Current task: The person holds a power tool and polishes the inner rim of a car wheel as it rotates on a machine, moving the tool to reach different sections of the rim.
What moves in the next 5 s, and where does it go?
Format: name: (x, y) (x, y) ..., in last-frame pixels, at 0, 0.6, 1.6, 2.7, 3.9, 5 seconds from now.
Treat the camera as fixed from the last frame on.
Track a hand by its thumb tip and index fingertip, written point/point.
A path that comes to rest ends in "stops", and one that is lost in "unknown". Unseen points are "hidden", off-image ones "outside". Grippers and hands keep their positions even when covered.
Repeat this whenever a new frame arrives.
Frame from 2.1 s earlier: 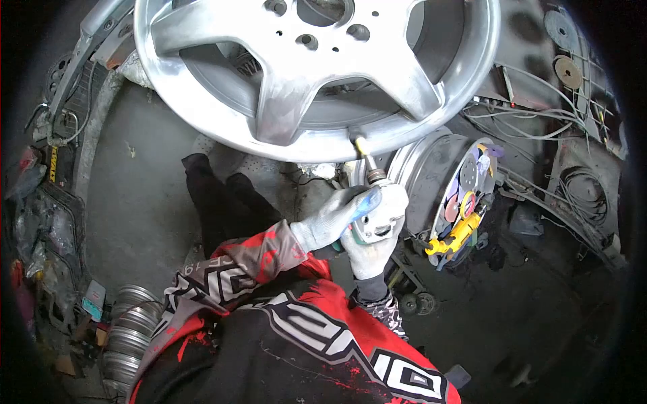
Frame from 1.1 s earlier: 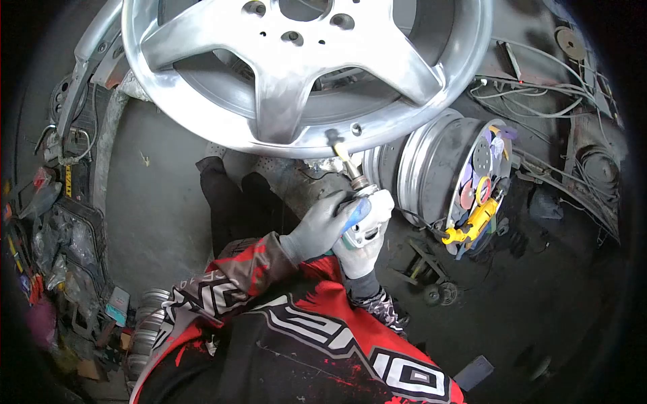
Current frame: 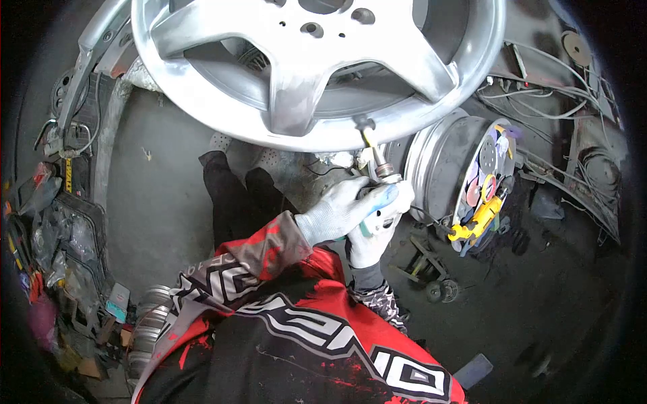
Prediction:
green and silver angle grinder with polishing bit: (385, 205) (348, 208) (335, 209) (348, 194) (288, 203) (275, 196)
left hand: (376, 192)/(380, 185) (340, 199)/(348, 189) (319, 190)/(335, 185) (330, 169)/(348, 166) (263, 181)/(294, 182) (241, 171)/(280, 178)
right hand: (340, 213)/(382, 188) (311, 224)/(353, 194) (298, 219)/(350, 187) (321, 216)/(372, 179) (259, 224)/(309, 184) (263, 211)/(297, 178)

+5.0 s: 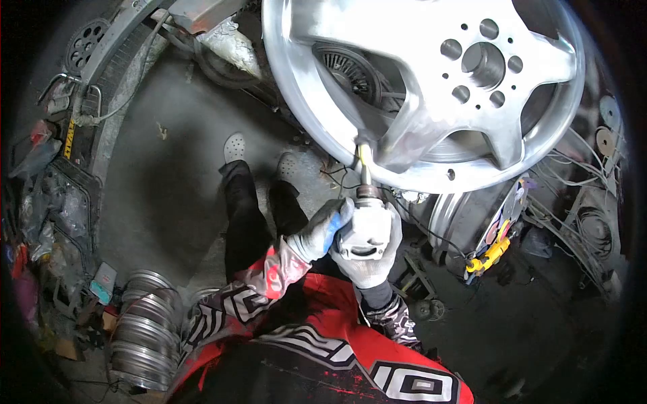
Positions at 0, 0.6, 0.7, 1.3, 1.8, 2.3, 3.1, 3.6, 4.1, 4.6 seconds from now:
green and silver angle grinder with polishing bit: (365, 225) (368, 229) (363, 220) (362, 222) (318, 185) (309, 182) (289, 147) (337, 198) (326, 195) (288, 155)
left hand: (346, 199)/(372, 209) (348, 195)/(375, 208) (342, 189)/(371, 205) (326, 182)/(361, 192) (266, 131)/(331, 152) (254, 128)/(306, 138) (246, 88)/(306, 113) (303, 147)/(348, 171) (288, 142)/(339, 164) (244, 97)/(308, 129)
right hand: (345, 236)/(379, 209) (334, 238)/(382, 205) (332, 234)/(386, 202) (330, 235)/(390, 200) (292, 210)/(356, 159) (281, 202)/(355, 154) (263, 185)/(344, 125) (303, 215)/(368, 177) (297, 212)/(364, 170) (267, 192)/(345, 127)

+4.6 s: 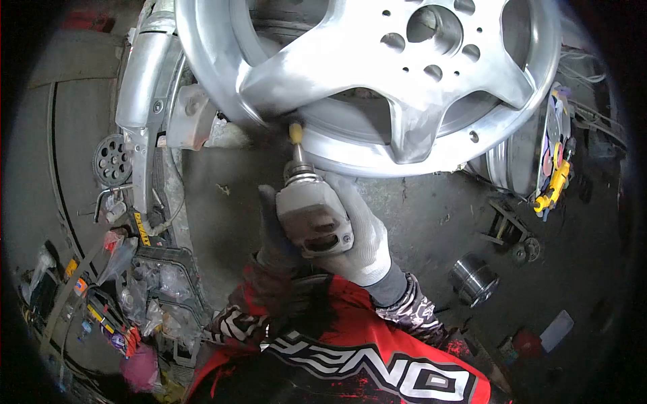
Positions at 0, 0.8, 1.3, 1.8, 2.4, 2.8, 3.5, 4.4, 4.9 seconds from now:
green and silver angle grinder with polishing bit: (311, 211) (339, 216) (331, 213) (329, 209) (320, 208) (322, 212) (349, 207) (327, 208) (336, 219)
left hand: (261, 184)/(320, 179) (289, 186)/(346, 184) (273, 183)/(327, 177) (273, 180)/(328, 171) (268, 178)/(324, 167) (267, 184)/(324, 172) (306, 186)/(340, 180) (274, 175)/(336, 178) (289, 188)/(342, 188)
right hand: (309, 241)/(338, 175) (327, 242)/(360, 189) (318, 236)/(352, 182) (312, 236)/(345, 176) (309, 237)/(337, 173) (313, 240)/(340, 175) (320, 235)/(354, 178) (308, 230)/(358, 173) (327, 245)/(364, 190)

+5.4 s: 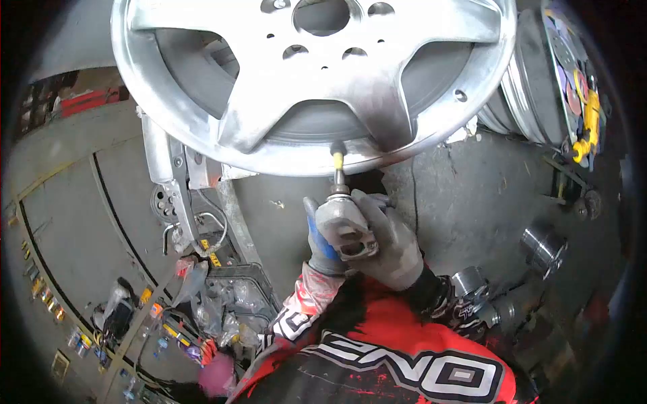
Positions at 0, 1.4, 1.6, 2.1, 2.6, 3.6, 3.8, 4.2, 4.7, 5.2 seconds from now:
green and silver angle grinder with polishing bit: (345, 224) (438, 229) (447, 252) (405, 287) (404, 248) (402, 221) (390, 228) (378, 226) (365, 228) (380, 228)
silver five-spoke car wheel: (327, 15) (327, 15) (329, 15) (330, 16) (328, 18) (310, 24) stops
left hand: (294, 199)/(337, 192) (87, 84)/(85, 78) outside outside/(138, 2) (147, 94)/(149, 106) (409, 195)/(429, 202) (394, 201)/(413, 206) (381, 205)/(399, 206) (368, 211)/(386, 212) (378, 201)/(399, 201)
right hand: (348, 250)/(356, 195) (406, 273)/(459, 197) (403, 288)/(475, 229) (401, 296)/(445, 265) (408, 247)/(442, 226) (387, 222)/(431, 201) (369, 227)/(421, 206) (355, 228)/(406, 206) (343, 232)/(390, 214) (356, 224)/(407, 205)

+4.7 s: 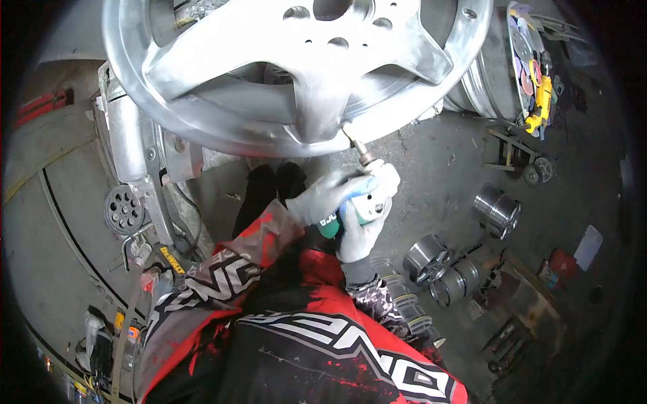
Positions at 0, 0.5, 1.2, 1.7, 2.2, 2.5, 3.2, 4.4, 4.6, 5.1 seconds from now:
green and silver angle grinder with polishing bit: (364, 199) (379, 196) (382, 191) (386, 189) (407, 181) (389, 189) (446, 164) (468, 149) (466, 147) (462, 153)
left hand: (370, 181)/(382, 182) (382, 171)/(394, 170) (379, 167)/(395, 167) (384, 165)/(400, 166) (406, 159)/(417, 160) (383, 178)/(393, 166) (445, 140)/(454, 141) (469, 127)/(474, 127) (464, 120)/(475, 121) (462, 131)/(472, 127)
right hand: (342, 206)/(381, 185) (355, 196)/(397, 175) (359, 196)/(399, 171) (360, 194)/(400, 169) (381, 185)/(423, 164) (360, 199)/(403, 170) (421, 168)/(459, 150) (451, 154)/(477, 135) (448, 152)/(477, 131) (442, 160)/(472, 138)

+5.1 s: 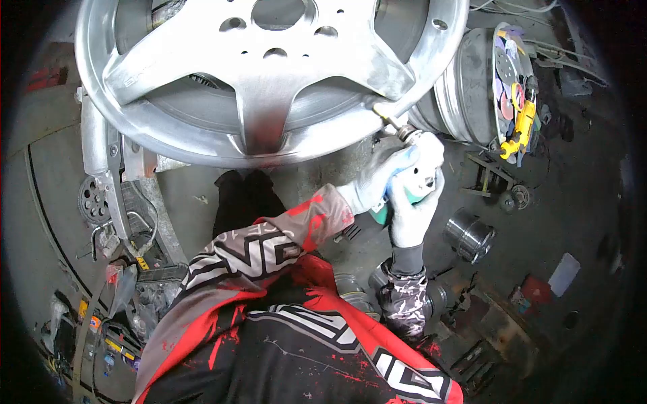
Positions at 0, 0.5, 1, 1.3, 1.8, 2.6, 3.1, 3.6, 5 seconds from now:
green and silver angle grinder with polishing bit: (414, 175) (411, 184) (419, 185) (412, 189) (423, 183) (400, 194) (354, 213) (311, 222) (279, 223)
left hand: (413, 151)/(429, 148) (416, 158)/(427, 159) (423, 164)/(426, 167) (420, 170)/(423, 170) (429, 166)/(416, 168) (412, 177)/(408, 181) (367, 199)/(368, 198) (326, 208)/(319, 207) (294, 219)/(291, 210)
right hand: (390, 181)/(430, 160) (393, 187)/(425, 166) (403, 189)/(431, 168) (400, 194)/(424, 171) (411, 190)/(429, 168) (393, 198)/(408, 177) (345, 217)/(367, 196) (293, 222)/(310, 204) (251, 224)/(276, 212)

